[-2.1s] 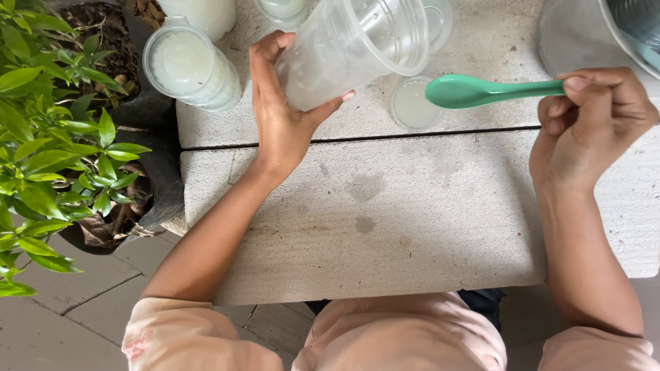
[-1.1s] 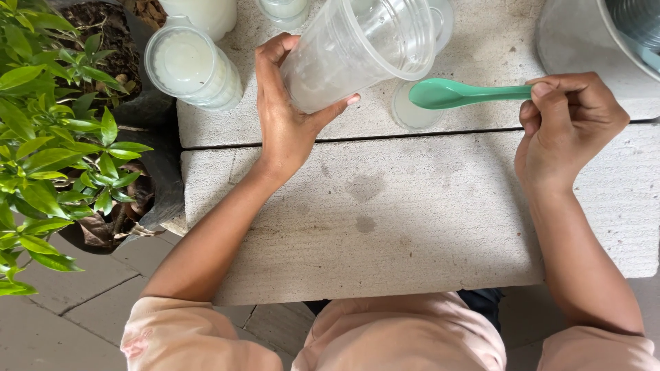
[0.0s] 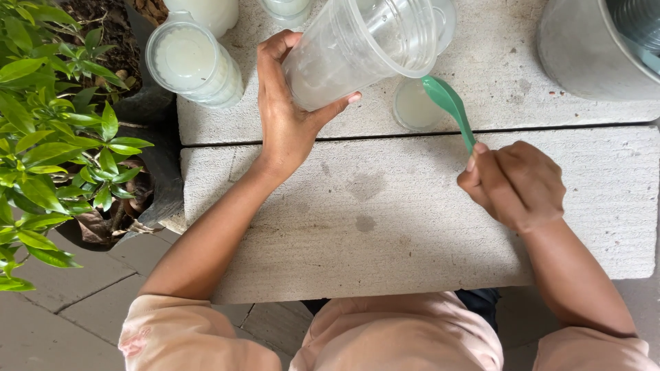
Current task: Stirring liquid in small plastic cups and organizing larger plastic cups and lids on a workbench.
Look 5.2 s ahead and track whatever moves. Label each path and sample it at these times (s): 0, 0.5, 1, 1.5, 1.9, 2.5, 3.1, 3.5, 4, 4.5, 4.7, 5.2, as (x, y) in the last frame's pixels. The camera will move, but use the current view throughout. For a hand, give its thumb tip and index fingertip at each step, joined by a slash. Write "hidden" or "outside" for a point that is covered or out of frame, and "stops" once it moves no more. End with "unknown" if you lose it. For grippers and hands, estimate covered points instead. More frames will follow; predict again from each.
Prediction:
large clear plastic cup: (357, 48) (356, 48) (370, 58) (407, 112) (413, 124) (417, 127) (393, 96) (353, 45) (356, 47) stops
green plastic spoon: (457, 111) (454, 114) (535, 84) (462, 120) (451, 127) (447, 127) (507, 103) (520, 92) (490, 93) (479, 98) (472, 102) (463, 109)
left hand: (358, 95)/(296, 40) (357, 95)/(297, 39) (365, 104)/(311, 44) (371, 134)/(353, 71) (377, 142)/(362, 81) (380, 137)/(365, 81) (368, 121)/(338, 58) (354, 88)/(289, 33) (357, 91)/(292, 34) stops
right hand: (477, 158)/(479, 150) (472, 163)/(472, 154) (613, 90)/(612, 104) (543, 131)/(535, 134) (513, 140)/(514, 135) (515, 116)/(515, 121) (586, 99)/(588, 110) (598, 87)/(599, 102) (557, 90)/(555, 92) (542, 99)/(538, 104) (530, 116)/(524, 116) (494, 147)/(500, 141)

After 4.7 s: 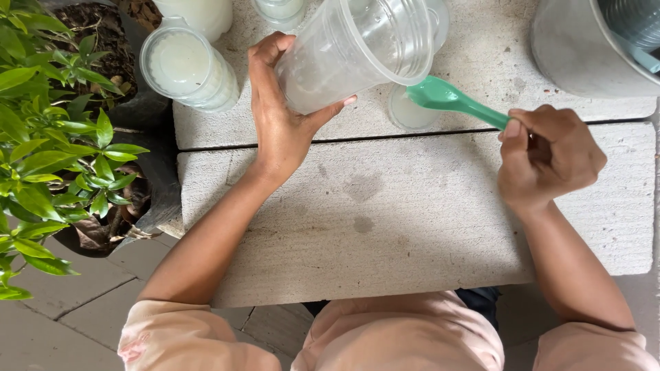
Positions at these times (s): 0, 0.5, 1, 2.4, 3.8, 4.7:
large clear plastic cup: (353, 54) (352, 54) (360, 58) (410, 130) (362, 62) (357, 57)
green plastic spoon: (466, 104) (456, 111) (513, 81) (424, 135) (513, 91) (484, 94)
left hand: (354, 97)/(288, 43) (354, 97)/(289, 43) (352, 99)/(291, 41) (375, 139)/(357, 86) (342, 99)/(299, 43) (346, 95)/(292, 41)
right hand: (523, 117)/(517, 117) (489, 149)/(494, 142) (594, 88)/(588, 97) (489, 124)/(488, 125) (589, 87)/(589, 102) (554, 94)/(552, 98)

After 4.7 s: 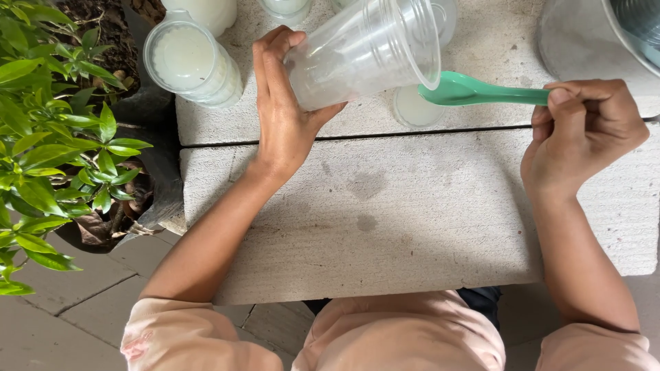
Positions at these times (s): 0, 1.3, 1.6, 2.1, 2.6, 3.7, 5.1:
large clear plastic cup: (363, 54) (363, 54) (377, 67) (412, 120) (418, 126) (382, 76) (364, 55)
green plastic spoon: (490, 93) (521, 90) (533, 80) (443, 124) (438, 130) (523, 95) (475, 103)
left hand: (351, 92)/(298, 36) (350, 92)/(300, 35) (353, 108)/(318, 43) (368, 131)/(359, 76) (370, 129)/(366, 83) (348, 113)/(325, 47) (338, 96)/(306, 35)
right hand: (561, 93)/(559, 97) (606, 101)/(600, 104) (619, 90)/(612, 96) (502, 149)/(505, 137) (507, 129)/(503, 128) (603, 91)/(605, 100) (511, 140)/(514, 128)

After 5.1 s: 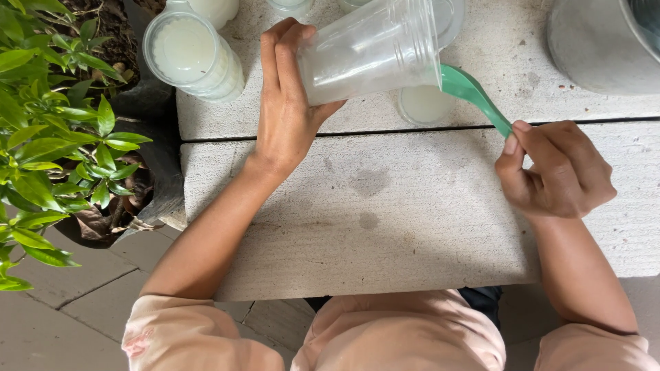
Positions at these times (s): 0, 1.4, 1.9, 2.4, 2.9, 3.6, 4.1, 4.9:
large clear plastic cup: (369, 49) (367, 46) (354, 37) (349, 30) stops
green plastic spoon: (483, 100) (353, 63) stops
left hand: (341, 92)/(310, 29) (373, 96)/(315, 42) (372, 91)/(309, 49) (396, 158)/(338, 112) (430, 185)/(425, 100) (429, 173)/(432, 105) stops
right hand: (519, 139)/(523, 126) (498, 43)/(497, 13) (503, 68)/(470, 45) (447, 127)/(451, 104) (429, 136)/(442, 110) (434, 137)/(441, 108) (414, 148)/(436, 88) (435, 136)/(483, 66)

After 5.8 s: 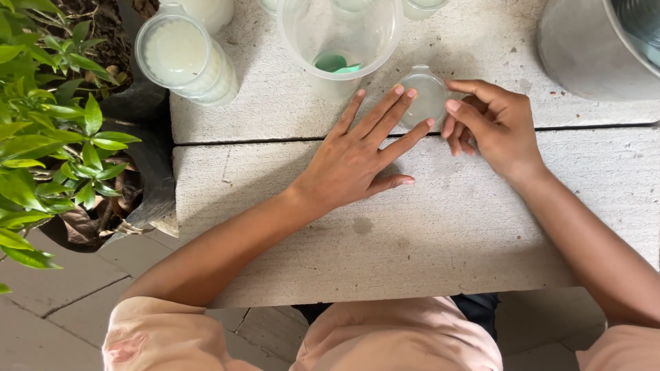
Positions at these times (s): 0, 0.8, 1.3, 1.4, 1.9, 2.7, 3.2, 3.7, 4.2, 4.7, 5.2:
large clear plastic cup: (338, 37) (338, 37) (338, 37) (338, 37) (338, 37) (407, 54) (432, 59) (432, 59) (440, 53) (452, 43) (452, 43)
small filled cup with hinged lid: (421, 100) (404, 125) (284, 132) (268, 120) (259, 115) (277, 88) (279, 62) (281, 60) (283, 55) (296, 55) (296, 55)
left hand: (416, 178)/(432, 120) (423, 233)/(424, 217) (420, 289)/(396, 273) (421, 291)/(397, 273) (309, 177)/(314, 157) (282, 115)/(280, 87) (284, 94)/(280, 60) (282, 90)/(282, 61) (279, 101)/(287, 58) (445, 243)/(448, 228) (643, 67)/outside
right hand: (448, 104)/(436, 88) (430, 127)/(425, 109) (320, 137)/(312, 107) (303, 125)/(297, 107) (375, 102)/(381, 96) (371, 114)/(408, 21) (389, 121)/(435, 32) (390, 124)/(436, 35) (393, 124)/(445, 28) (490, 135)/(503, 97) outside

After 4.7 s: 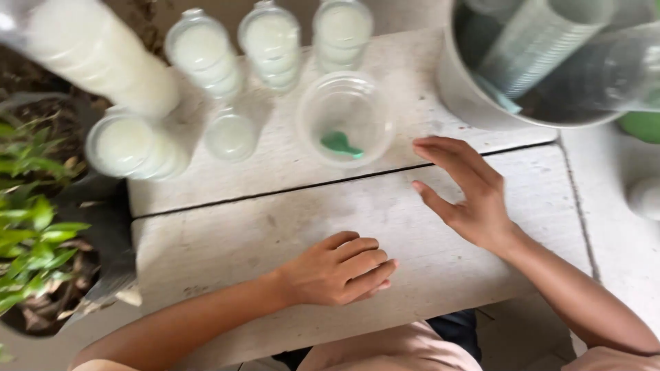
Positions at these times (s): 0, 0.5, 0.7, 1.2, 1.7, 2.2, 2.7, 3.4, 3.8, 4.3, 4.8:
large clear plastic cup: (344, 122) (344, 122) (344, 122) (344, 122) (344, 122) (344, 122) (344, 122) (344, 122) (344, 122) (344, 122) (389, 128)
small empty cup with hinged lid: hidden hidden (599, 55) (607, 116) (587, 140) (585, 140) (608, 132) (604, 152) (469, 226) (333, 214) (318, 157)
stack of nested empty small cups: (534, 43) (534, 43) (562, 72) (563, 116) (552, 131) (549, 131) (541, 123) (554, 65) stops
left hand: (388, 278)/(390, 265) (511, 124)/(498, 67) (517, 126)/(509, 71) (524, 147)/(541, 107) (514, 154)/(538, 125) (509, 149)/(532, 122) (511, 139)/(536, 107) (506, 135)/(516, 91) (454, 267)/(437, 191) (362, 248)/(316, 185) (337, 181)/(301, 139)
right hand: (414, 181)/(417, 151) (546, 78)/(560, 31) (569, 111)/(572, 79) (567, 138)/(578, 139) (537, 156)/(634, 117) (538, 157)/(639, 113) (554, 157)/outside (548, 179)/outside (445, 270)/(502, 212) (406, 185)/(416, 146) (421, 152)/(425, 138)

